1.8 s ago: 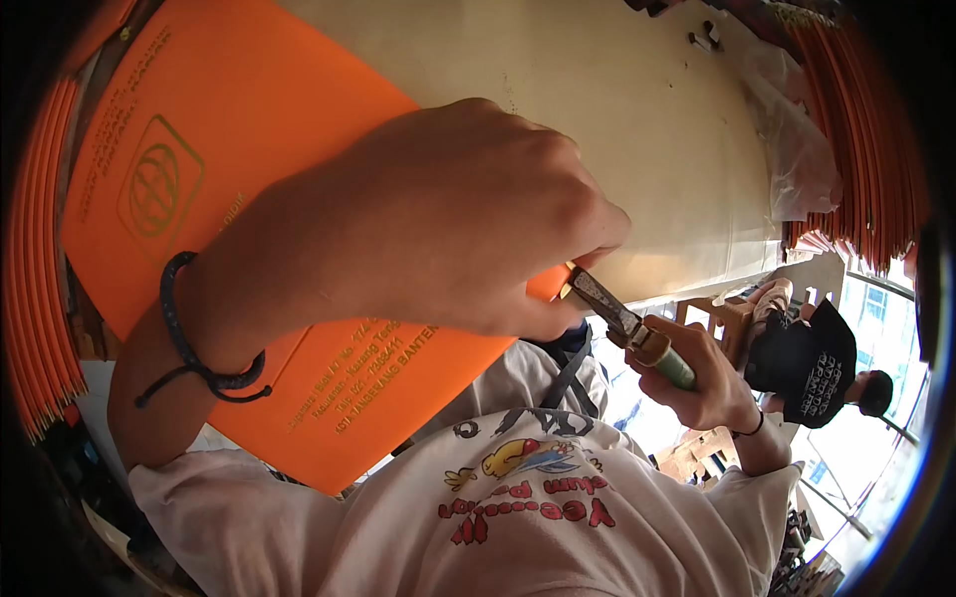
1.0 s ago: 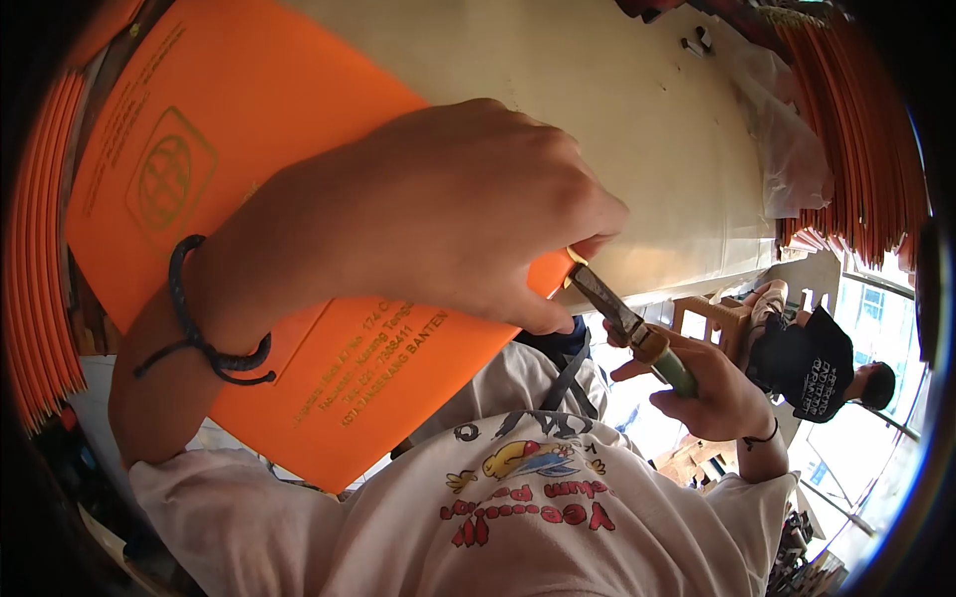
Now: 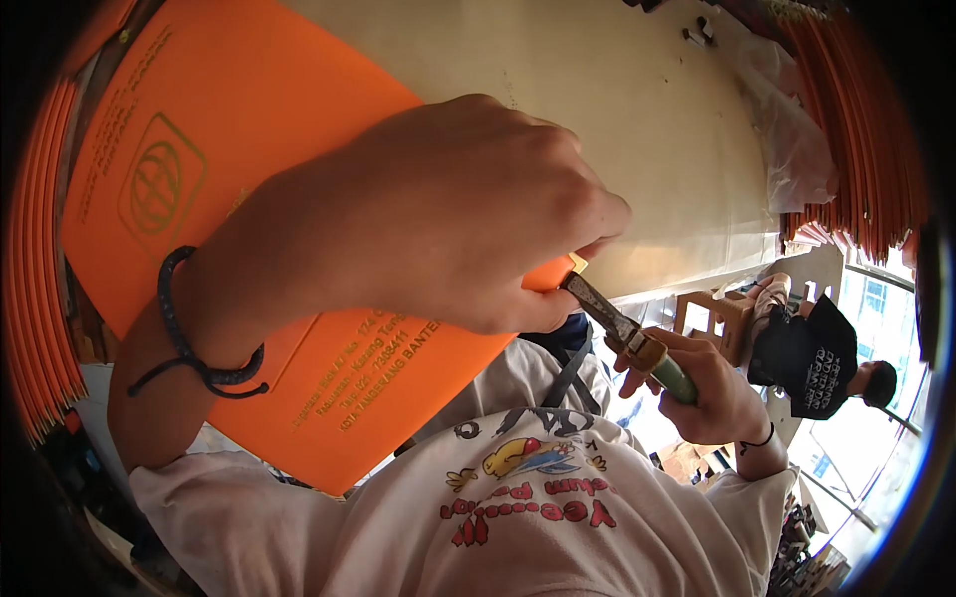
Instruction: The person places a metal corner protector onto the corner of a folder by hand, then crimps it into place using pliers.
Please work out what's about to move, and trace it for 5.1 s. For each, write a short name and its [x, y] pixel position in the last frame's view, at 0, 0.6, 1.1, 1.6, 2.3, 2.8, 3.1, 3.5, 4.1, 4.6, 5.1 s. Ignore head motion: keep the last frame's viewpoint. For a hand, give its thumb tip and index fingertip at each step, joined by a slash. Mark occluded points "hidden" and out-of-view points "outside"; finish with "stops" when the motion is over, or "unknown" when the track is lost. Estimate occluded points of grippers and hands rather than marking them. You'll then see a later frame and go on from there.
left hand: [525, 277]/[534, 238] [528, 277]/[535, 241] [534, 279]/[538, 236] [544, 294]/[544, 239] [534, 283]/[545, 238] [536, 279]/[547, 237] [531, 275]/[545, 237] [533, 279]/[544, 233] [543, 283]/[546, 241] [541, 283]/[553, 242] [538, 281]/[557, 252]
right hand: [668, 398]/[629, 384] [643, 397]/[623, 329] [652, 397]/[639, 363] [660, 408]/[615, 384] [656, 405]/[618, 380] [639, 397]/[630, 360] [640, 394]/[628, 358] [648, 410]/[614, 385] [654, 410]/[615, 378] stops

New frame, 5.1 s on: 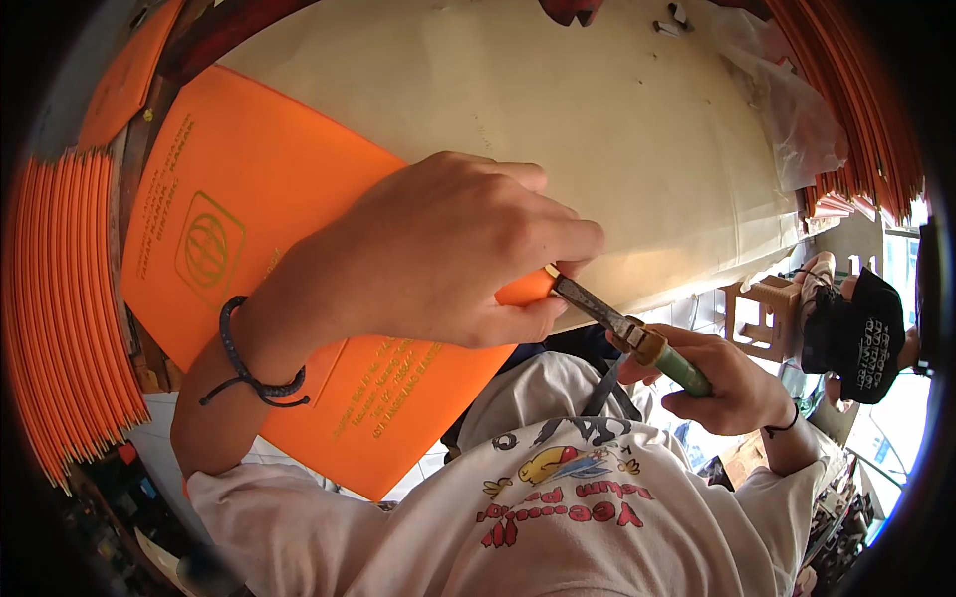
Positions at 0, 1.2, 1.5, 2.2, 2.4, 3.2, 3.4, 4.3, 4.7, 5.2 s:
orange folder with gold lettering: [314, 276] [314, 273] [314, 273] [319, 266] [321, 267] [318, 275] [319, 278] [315, 277] [318, 279] [329, 295]
right hand: [673, 406]/[629, 376] [657, 390]/[645, 352] [665, 400]/[650, 366] [674, 405]/[633, 371] [673, 404]/[637, 370] [653, 383]/[648, 348] [654, 383]/[648, 346] [672, 405]/[628, 386] [658, 403]/[639, 363] [673, 400]/[649, 379]

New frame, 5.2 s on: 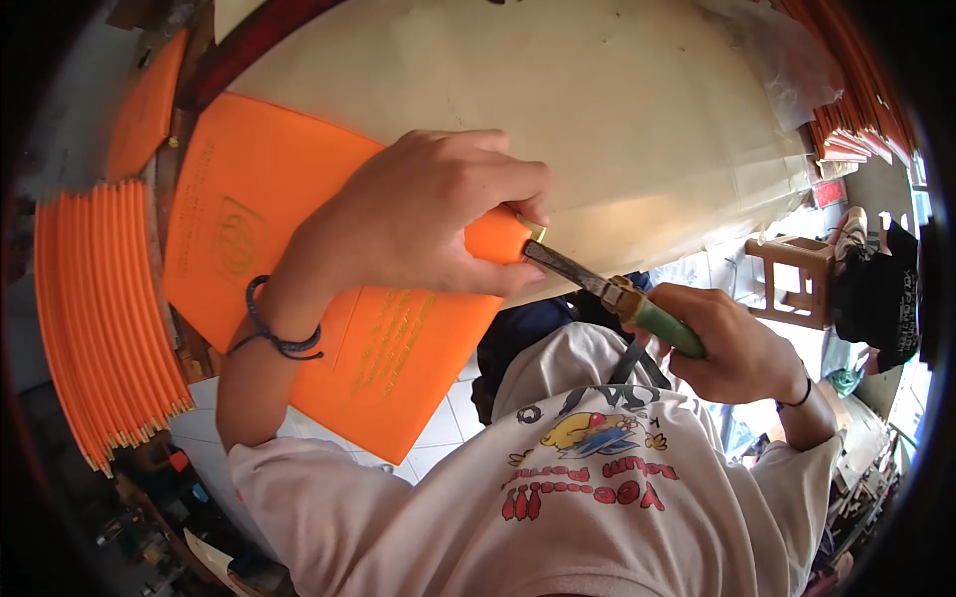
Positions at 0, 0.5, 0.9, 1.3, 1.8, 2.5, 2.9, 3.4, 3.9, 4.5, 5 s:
orange folder with gold lettering: [329, 266] [317, 305] [318, 314] [412, 355] [350, 199] [307, 240] [302, 254] [311, 238] [309, 244] [306, 246] [302, 251]
green-handled pliers: [620, 300] [690, 341] [700, 315] [716, 324] [704, 320] [605, 332] [583, 356] [549, 377] [534, 381] [549, 382] [546, 383]
gold metal corner protector: [536, 230] [538, 244] [534, 247] [587, 432] [430, 365] [414, 385] [407, 391] [422, 371] stops
left hand: [511, 260]/[516, 216] [529, 279]/[529, 222] [456, 321]/[461, 229] [506, 437]/[592, 408] [358, 355]/[414, 324] [397, 404]/[342, 358] [378, 415]/[327, 351] [411, 381]/[340, 326] stops
right hand: [680, 357]/[653, 334] [724, 399]/[686, 351] [717, 377]/[691, 336] [715, 391]/[699, 365] [703, 391]/[691, 375] [627, 397]/[618, 398] [610, 421]/[599, 427] [585, 427]/[580, 434] [584, 432]/[517, 377] [588, 444]/[529, 365] [585, 447]/[525, 385]

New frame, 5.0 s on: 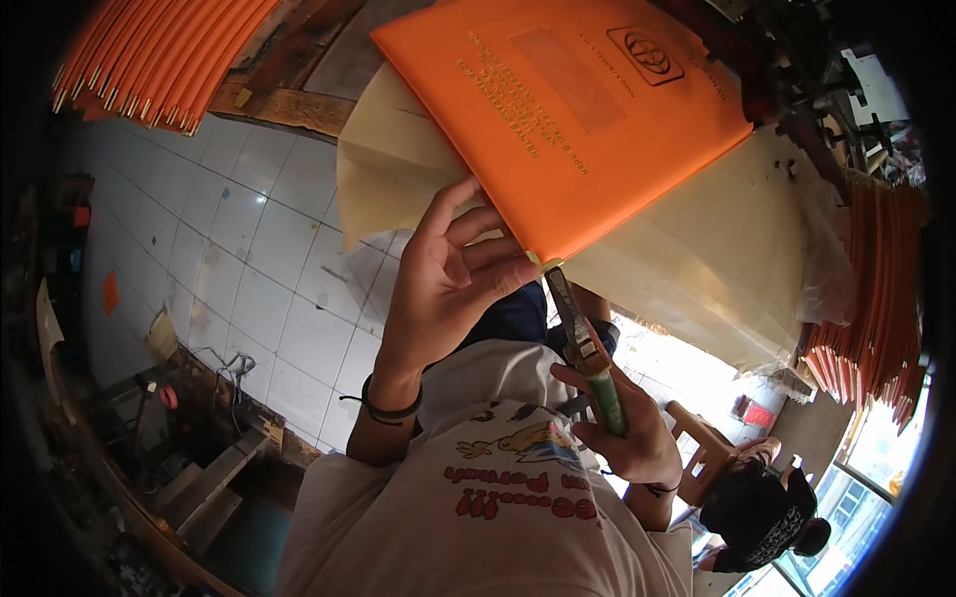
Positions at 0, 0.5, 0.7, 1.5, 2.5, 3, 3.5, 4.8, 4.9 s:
orange folder with gold lettering: [568, 101] [568, 101] [576, 100] [588, 109] [572, 108] [560, 107] [551, 108] [557, 111] [558, 112]
green-handled pliers: [590, 355] [664, 348] [675, 352] [641, 366] [592, 360] [587, 360] [594, 366] stops
left hand: [531, 266]/[495, 170] [553, 275]/[530, 182] [556, 264]/[541, 195] [554, 266]/[539, 194] [540, 276]/[537, 196] [534, 277]/[535, 194] [546, 324]/[529, 188] [542, 298]/[530, 201] [541, 293]/[530, 200]
right hand: [580, 431]/[573, 346] [639, 415]/[639, 400] [656, 415]/[650, 404] [635, 430]/[633, 428] [596, 425]/[577, 363] [583, 426]/[581, 414] [583, 431]/[577, 341] [590, 434]/[557, 382] [590, 433]/[560, 388]

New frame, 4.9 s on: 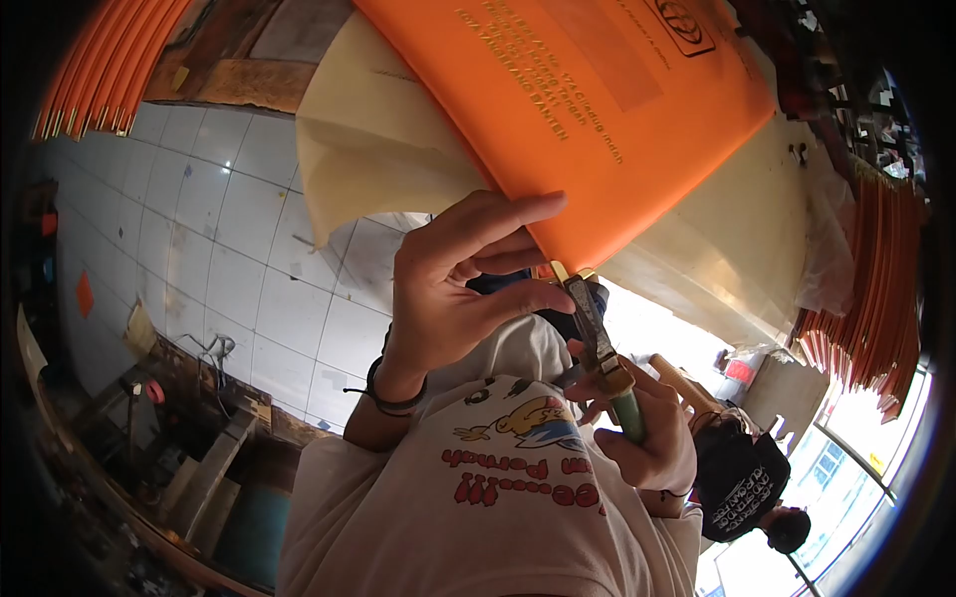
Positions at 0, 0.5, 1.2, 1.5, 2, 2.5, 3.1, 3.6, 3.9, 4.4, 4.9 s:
orange folder with gold lettering: [595, 82] [593, 83] [589, 91] [589, 98] [591, 97] [593, 89] [587, 90] [584, 93] [590, 92] [607, 66] [605, 66]
right hand: [605, 436]/[575, 393] [613, 428]/[581, 400] [605, 417]/[609, 352] [596, 410]/[595, 375] [604, 409]/[596, 367] [611, 430]/[576, 389] [624, 428]/[585, 383] [605, 401]/[604, 375] [610, 408]/[607, 360] [606, 433]/[580, 392] [614, 428]/[593, 384]

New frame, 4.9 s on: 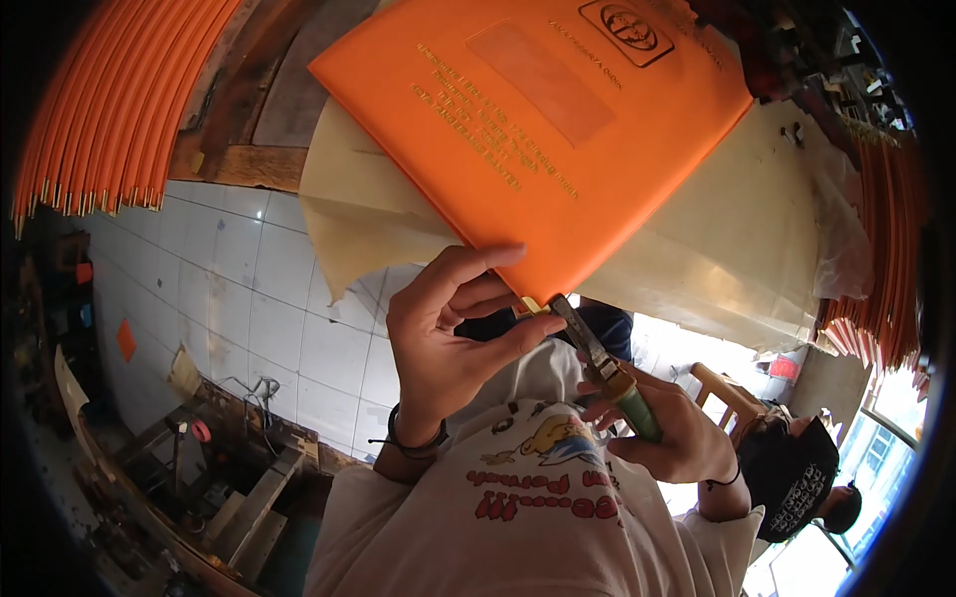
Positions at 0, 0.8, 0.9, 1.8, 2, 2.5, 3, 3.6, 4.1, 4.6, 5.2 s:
orange folder with gold lettering: [545, 107] [544, 116] [548, 114] [579, 111] [583, 115] [613, 116] [614, 129] [616, 130] [628, 135] [597, 129] [624, 101]
green-handled pliers: [609, 373] [606, 363] [604, 363] [608, 372] [627, 400] [664, 391] [668, 383] [673, 376] [805, 300] [778, 242] [797, 260]
left hand: [547, 319]/[517, 245] [545, 321]/[512, 241] [547, 316]/[515, 240] [539, 312]/[515, 239] [544, 315]/[518, 239] [530, 283]/[527, 231] [504, 271]/[518, 243] [511, 283]/[545, 295] [514, 291]/[516, 292] [512, 324]/[511, 283] [543, 305]/[544, 287]
right hand: [614, 446]/[588, 405] [608, 422]/[607, 391] [609, 425]/[599, 396] [612, 455]/[614, 356] [632, 461]/[622, 409] [647, 444]/[647, 407] [654, 437]/[651, 398] [656, 429]/[655, 394] [783, 334]/[799, 305] [766, 279]/[784, 254] [804, 305]/[817, 280]

